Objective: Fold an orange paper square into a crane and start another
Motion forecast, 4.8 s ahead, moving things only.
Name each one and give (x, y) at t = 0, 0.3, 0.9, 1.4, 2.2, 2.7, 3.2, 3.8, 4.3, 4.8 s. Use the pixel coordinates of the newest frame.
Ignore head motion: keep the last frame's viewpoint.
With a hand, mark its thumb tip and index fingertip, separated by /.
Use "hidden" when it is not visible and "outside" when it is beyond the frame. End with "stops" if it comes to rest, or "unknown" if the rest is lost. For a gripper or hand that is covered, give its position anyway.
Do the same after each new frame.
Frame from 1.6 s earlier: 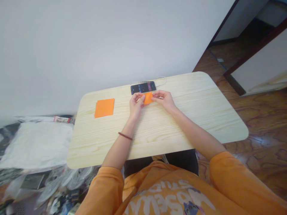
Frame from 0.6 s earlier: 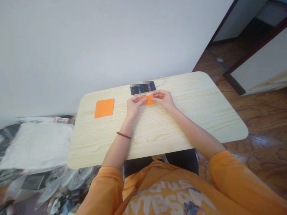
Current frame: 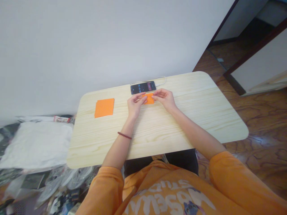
left hand: (148, 97)/(145, 93) (149, 97)/(146, 95) (149, 97)/(147, 97) (149, 97)/(148, 96) (149, 97)/(148, 96) (149, 97)/(148, 97) (149, 97)/(147, 96) (154, 100)/(149, 98) (150, 99)/(144, 96) (153, 101)/(147, 100)

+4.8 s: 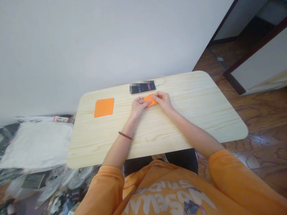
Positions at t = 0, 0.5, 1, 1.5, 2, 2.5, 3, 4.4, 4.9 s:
folded orange paper: (150, 100) (152, 96) (148, 97) (149, 95) (150, 99) (148, 98) (150, 99) stops
left hand: (153, 101)/(146, 99) (148, 99)/(144, 97) (147, 97)/(142, 95) (144, 94)/(144, 92) (150, 99)/(149, 92) (145, 94)/(145, 92) (147, 96)/(146, 95) stops
right hand: (151, 95)/(154, 98) (153, 93)/(156, 96) (151, 94)/(152, 98) (152, 93)/(152, 93) (151, 95)/(150, 94) (147, 101)/(147, 95) (149, 96)/(146, 94) (151, 95)/(151, 95) (150, 96)/(152, 97)

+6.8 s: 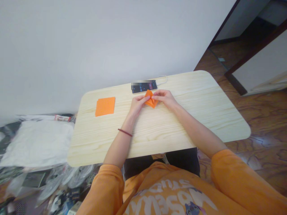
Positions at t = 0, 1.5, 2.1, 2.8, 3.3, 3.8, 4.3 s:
folded orange paper: (151, 99) (152, 94) (152, 95) (154, 93) stops
left hand: (151, 97)/(151, 97) (154, 100)/(149, 92) (155, 101)/(150, 93) (154, 99)/(150, 93) (156, 100)/(153, 94) stops
right hand: (151, 97)/(153, 96) (153, 94)/(158, 93) (153, 93)/(158, 92) (154, 92)/(160, 91) stops

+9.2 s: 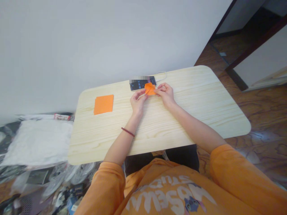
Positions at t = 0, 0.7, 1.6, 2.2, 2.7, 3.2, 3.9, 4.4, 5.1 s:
folded orange paper: (150, 90) (151, 90) (150, 92) (153, 95) (152, 95) (152, 98) stops
left hand: (148, 95)/(145, 91) (147, 92)/(144, 92) (151, 96)/(148, 92) (154, 99)/(147, 93) (148, 91)/(148, 90) (154, 99)/(148, 95) stops
right hand: (153, 90)/(159, 89) (153, 91)/(158, 89) (151, 91)/(152, 89) (152, 89)/(152, 91) (150, 91)/(150, 93) (149, 93)/(151, 93) stops

